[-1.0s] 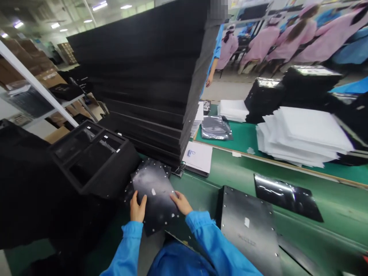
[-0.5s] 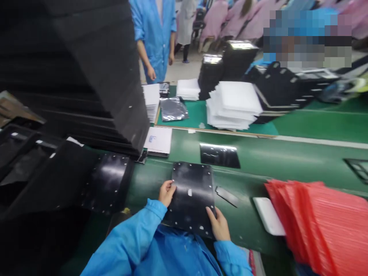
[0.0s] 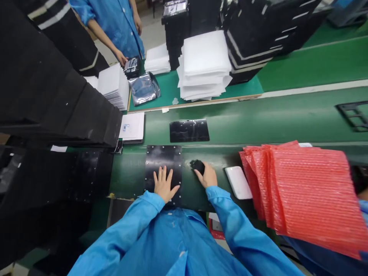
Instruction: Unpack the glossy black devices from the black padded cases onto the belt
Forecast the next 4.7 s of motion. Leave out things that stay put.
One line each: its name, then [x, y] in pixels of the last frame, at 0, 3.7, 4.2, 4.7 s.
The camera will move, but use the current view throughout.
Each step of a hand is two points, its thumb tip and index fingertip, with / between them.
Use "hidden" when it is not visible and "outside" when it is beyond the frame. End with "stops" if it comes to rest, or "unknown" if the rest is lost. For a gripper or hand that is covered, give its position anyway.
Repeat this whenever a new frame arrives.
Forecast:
glossy black panel: [189, 130] hidden hidden [171, 171]
left hand: [176, 184]/[171, 170] outside unknown

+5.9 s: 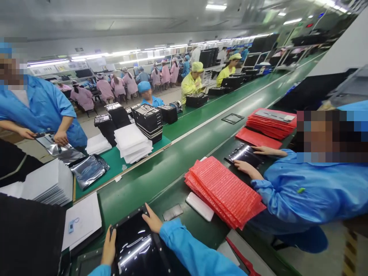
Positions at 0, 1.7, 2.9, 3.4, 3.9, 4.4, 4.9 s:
black case lid with studs: [89, 264] outside [140, 259] [136, 258] [136, 258] hidden hidden
black padded case base: [137, 247] [141, 263] [141, 263] [141, 263] [141, 263] hidden hidden
black case lid with studs: outside outside outside outside outside [140, 263] [138, 260]
black padded case base: hidden hidden hidden hidden outside [133, 275] [140, 259]
glossy black panel: [137, 247] [143, 251] hidden hidden hidden hidden hidden
left hand: [120, 230]/[114, 225] outside outside outside outside [106, 266]/[107, 259] [160, 258]/[146, 241]
right hand: [143, 219]/[143, 205] outside [169, 237]/[167, 234] outside outside outside/[167, 272] [169, 222]/[170, 213]

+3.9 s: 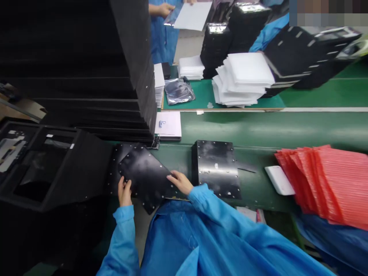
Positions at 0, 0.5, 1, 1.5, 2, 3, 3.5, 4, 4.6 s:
black case lid with studs: [147, 178] [219, 171] [214, 168] [216, 164] [191, 168] [169, 169] [172, 169] stops
black padded case base: [147, 181] [224, 174] [235, 170] [235, 170] [230, 169] [222, 171] [219, 171] stops
flat metal pry tool: [246, 168] [246, 168] [241, 167] [233, 166] [248, 167] stops
black device with silver back: hidden hidden hidden hidden [220, 168] [123, 162] [36, 156] [49, 154] [56, 154]
left hand: [128, 178]/[123, 174] [201, 157]/[195, 154] [238, 180]/[228, 164] [245, 184]/[231, 159] [206, 173]/[197, 157] [168, 174]/[160, 166] [39, 186]/[47, 167] [60, 166]/[63, 165] [240, 193]/[235, 189]
right hand: [167, 174]/[169, 178] [252, 196]/[245, 189] [246, 167]/[246, 163] [245, 170]/[236, 163] [231, 176]/[235, 161] unknown

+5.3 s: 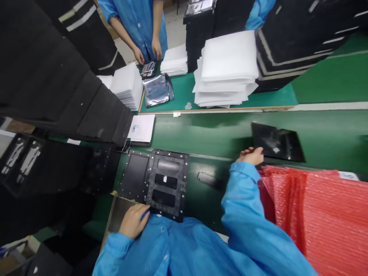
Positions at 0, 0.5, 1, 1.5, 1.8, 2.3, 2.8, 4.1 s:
black case lid with studs: [134, 176] [134, 176] [134, 176] [134, 176] [134, 176] [134, 176] [134, 176] [146, 183]
glossy black panel: [278, 143] [142, 185] [130, 182] [156, 181] [160, 182] [161, 186] [152, 180] [173, 180]
left hand: [147, 211]/[151, 207] [137, 199]/[141, 197] [124, 199]/[128, 197] [153, 198]/[150, 181] [156, 159]/[156, 151] [162, 187]/[163, 174] [159, 212]/[166, 213] [148, 220]/[152, 202]
right hand: [256, 151]/[251, 153] [182, 209]/[181, 208] [164, 206]/[176, 216] [176, 209]/[185, 198] [181, 167]/[187, 158] [182, 156]/[186, 150] [171, 163]/[166, 161] [154, 197]/[155, 186]

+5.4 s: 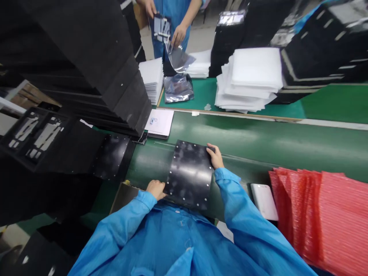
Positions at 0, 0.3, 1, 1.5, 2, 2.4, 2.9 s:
black case lid with studs: [112, 157] [113, 156] [152, 168] [192, 171] [190, 168] [193, 165] [173, 165]
black padded case base: hidden hidden [157, 173] [188, 173] stops
flat metal pry tool: [229, 177] [229, 177] [229, 177] [230, 176] [211, 178] [213, 178] [226, 181]
left hand: [166, 191]/[164, 189] [111, 152]/[108, 149] [139, 163]/[141, 159] [185, 172]/[182, 160] [206, 196]/[199, 172] [208, 197]/[201, 168] [170, 173]/[170, 157]
right hand: [208, 148]/[209, 146] [174, 155]/[176, 148] [162, 175]/[167, 174] [229, 180]/[242, 171] [217, 183]/[218, 175] [219, 182]/[212, 175] [205, 177]/[210, 166]

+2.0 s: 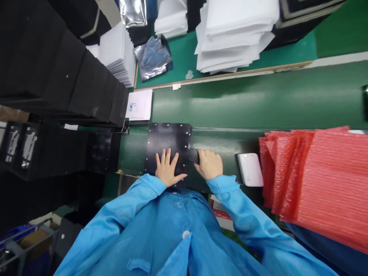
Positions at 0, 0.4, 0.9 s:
black case lid with studs: [167, 152] [167, 149] [147, 153]
flat metal pry tool: [194, 156] [193, 157] [204, 158]
left hand: [185, 175]/[177, 153] [184, 177]/[176, 150] [144, 161]/[146, 144]
right hand: [195, 161]/[197, 153] [197, 160]/[191, 154] [181, 158]/[189, 145]

